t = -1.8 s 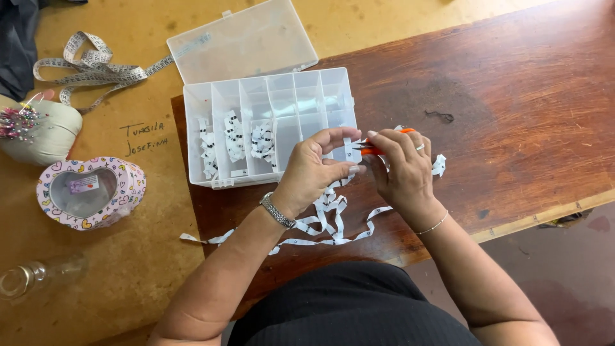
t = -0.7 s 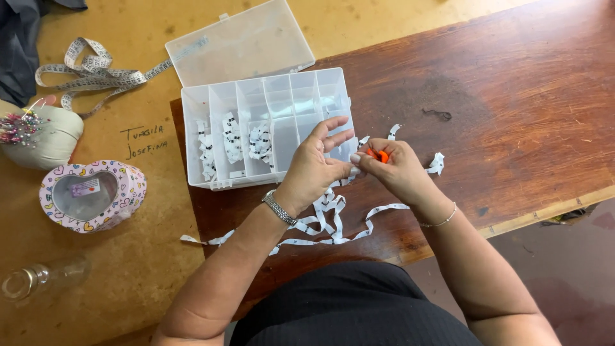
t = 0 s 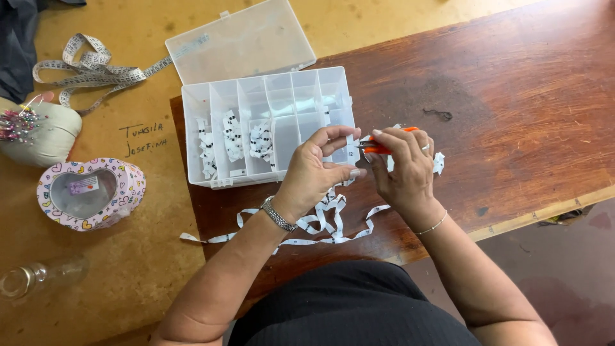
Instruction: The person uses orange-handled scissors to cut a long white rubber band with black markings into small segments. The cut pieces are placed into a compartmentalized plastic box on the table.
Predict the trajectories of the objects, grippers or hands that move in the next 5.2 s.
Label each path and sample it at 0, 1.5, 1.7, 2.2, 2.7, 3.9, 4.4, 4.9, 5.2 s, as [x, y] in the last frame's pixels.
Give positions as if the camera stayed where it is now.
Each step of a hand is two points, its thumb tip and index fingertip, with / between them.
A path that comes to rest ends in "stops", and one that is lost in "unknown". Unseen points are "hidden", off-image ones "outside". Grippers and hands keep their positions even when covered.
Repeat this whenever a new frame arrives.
orange-handled scissors: [381, 146] [364, 150] [375, 146] [376, 135] [365, 149] [364, 148] [384, 133] [371, 148] [372, 147]
long white band with black markings: [341, 185] [341, 187] [340, 188] [354, 180] [339, 188] [338, 188] [358, 164] [339, 189] [336, 192]
left hand: [364, 172]/[354, 127] [360, 171]/[353, 128] [361, 174]/[345, 122] [364, 178]/[361, 157] [365, 170]/[355, 129] [361, 168]/[352, 122] [360, 180]/[348, 126] [366, 172]/[356, 127] [361, 174]/[349, 124]
right hand: [367, 151]/[375, 131] [358, 153]/[359, 138] [364, 148]/[370, 132] [360, 138]/[369, 110] [359, 152]/[360, 136] [358, 151]/[358, 136] [359, 129]/[360, 133] [364, 151]/[366, 132] [364, 151]/[367, 133]

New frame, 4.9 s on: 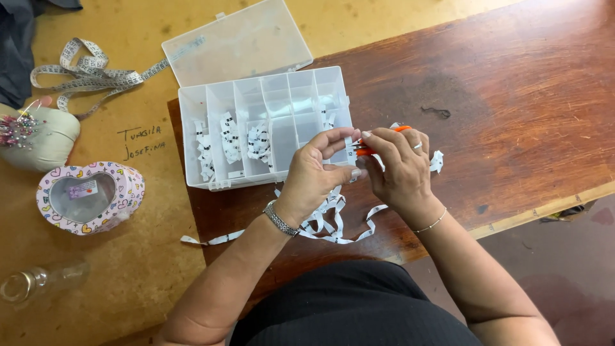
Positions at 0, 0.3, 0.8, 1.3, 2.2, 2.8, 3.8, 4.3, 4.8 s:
orange-handled scissors: [369, 148] [370, 147] [376, 136] [366, 149] [378, 132] [373, 144] [380, 156] [383, 133] [363, 150]
long white band with black markings: [337, 190] [335, 192] [354, 165] [339, 193] [355, 161] [353, 157] [350, 170] [356, 164] [350, 183]
left hand: [363, 173]/[353, 128] [359, 174]/[346, 125] [361, 177]/[348, 134] [362, 173]/[351, 127] [358, 172]/[346, 147] [365, 175]/[350, 121] [359, 172]/[349, 129] [362, 179]/[363, 145] [361, 174]/[354, 129]
right hand: [362, 151]/[363, 132] [362, 151]/[364, 134] [353, 136]/[356, 135] [358, 151]/[359, 134] [353, 126]/[354, 132] [361, 149]/[368, 128] [355, 162]/[356, 141] [372, 134]/[380, 109] [356, 153]/[359, 138]

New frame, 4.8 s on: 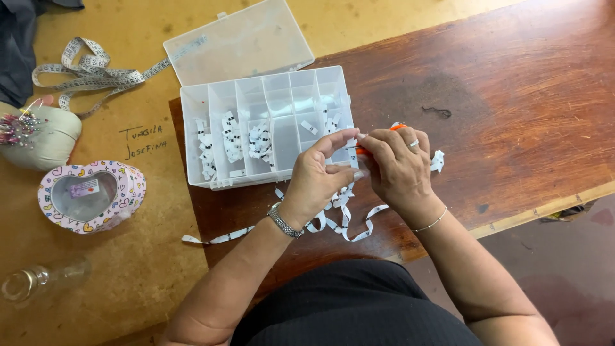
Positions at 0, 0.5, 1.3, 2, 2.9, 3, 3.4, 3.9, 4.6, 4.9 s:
orange-handled scissors: [364, 149] [364, 147] [403, 140] outside [508, 172] outside [528, 50] [491, 130] [412, 137] [407, 118]
long white band with black markings: [351, 183] [345, 188] [369, 154] [509, 160] [433, 178] [479, 160] [404, 145] [339, 178] [376, 172] [350, 171]
left hand: [362, 174]/[355, 129] [363, 172]/[348, 122] [362, 178]/[349, 131] [169, 223]/[175, 212] [354, 168]/[362, 160] [347, 170]/[348, 157] [357, 211]/[380, 216] [272, 265]/[270, 235] [376, 170]/[381, 165] [366, 159]/[360, 116]
right hand: [357, 152]/[360, 137] [356, 151]/[360, 136] [370, 136]/[373, 138] outside [450, 172]/[453, 176] [560, 143]/[549, 155] [482, 38]/[494, 62] [459, 125]/[464, 141] [377, 145]/[376, 147] [387, 125]/[400, 92]

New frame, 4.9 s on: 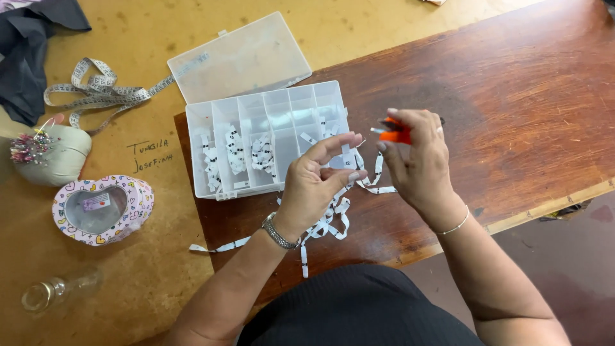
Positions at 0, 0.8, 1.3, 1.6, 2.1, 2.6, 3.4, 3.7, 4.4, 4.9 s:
orange-handled scissors: [398, 133] [363, 151] [381, 146] [373, 148] [386, 141] [381, 150] [362, 153] [362, 153] [376, 145] [368, 154]
long white band with black markings: [346, 183] [352, 182] [351, 179] [353, 176] [359, 172] [353, 173] [350, 187] [350, 188] [357, 173] [352, 182]
left hand: [361, 172]/[354, 132] [360, 173]/[350, 130] [358, 171]/[339, 118] [359, 173]/[338, 118] [361, 173]/[338, 114] [355, 174]/[345, 126] [363, 176]/[352, 134] [362, 177]/[351, 134] [359, 179]/[350, 157] [361, 176]/[348, 138]
right hand: [379, 139]/[390, 109] [355, 157]/[357, 139] [359, 152]/[372, 131] [353, 156]/[353, 161] [360, 141]/[362, 138] [351, 157]/[353, 160] [355, 158]/[357, 142] [354, 158]/[356, 141] [351, 151]/[352, 155] [360, 157]/[361, 138]

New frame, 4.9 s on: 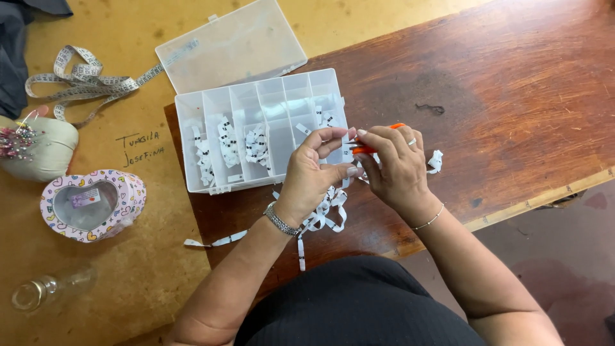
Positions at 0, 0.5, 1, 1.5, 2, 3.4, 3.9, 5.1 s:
orange-handled scissors: [366, 147] [371, 152] [375, 154] [371, 132] [361, 148] [372, 146] [360, 148] [367, 147]
long white band with black markings: [350, 177] [350, 171] [360, 176] [348, 165] [348, 182] [348, 162] [347, 163] [349, 180]
left hand: [359, 170]/[345, 131] [358, 166]/[336, 123] [359, 171]/[345, 119] [358, 175]/[355, 144] [360, 172]/[345, 127] stops
right hand: [357, 150]/[358, 131] [347, 158]/[344, 164] [347, 159]/[349, 162] [360, 135]/[361, 108] [354, 152]/[356, 138] [359, 152]/[365, 132] [353, 152]/[356, 139] [357, 149]/[358, 130]

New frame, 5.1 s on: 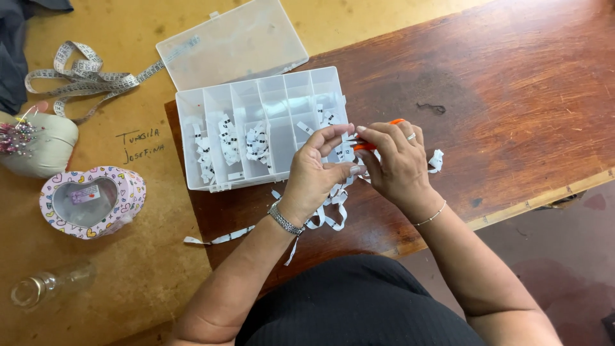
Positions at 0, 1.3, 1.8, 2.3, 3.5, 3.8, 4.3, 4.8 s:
orange-handled scissors: [367, 145] [372, 140] [372, 128] [361, 148] [370, 146] [362, 146] [376, 143] [377, 144]
long white band with black markings: [349, 178] [348, 173] [345, 173] [351, 180] [349, 179] [352, 180] [354, 171] [351, 164]
left hand: [361, 165]/[346, 123] [355, 166]/[328, 119] [353, 162]/[346, 133] [365, 170]/[350, 126] [363, 168]/[349, 122] [366, 171]/[351, 122] [361, 170]/[339, 118] [364, 169]/[350, 127]
right hand: [357, 147]/[358, 128] [351, 145]/[352, 148] [361, 130]/[363, 106] [356, 152]/[355, 137] [363, 150]/[365, 131] [356, 150]/[357, 136] [352, 151]/[351, 155] [364, 149]/[370, 127]

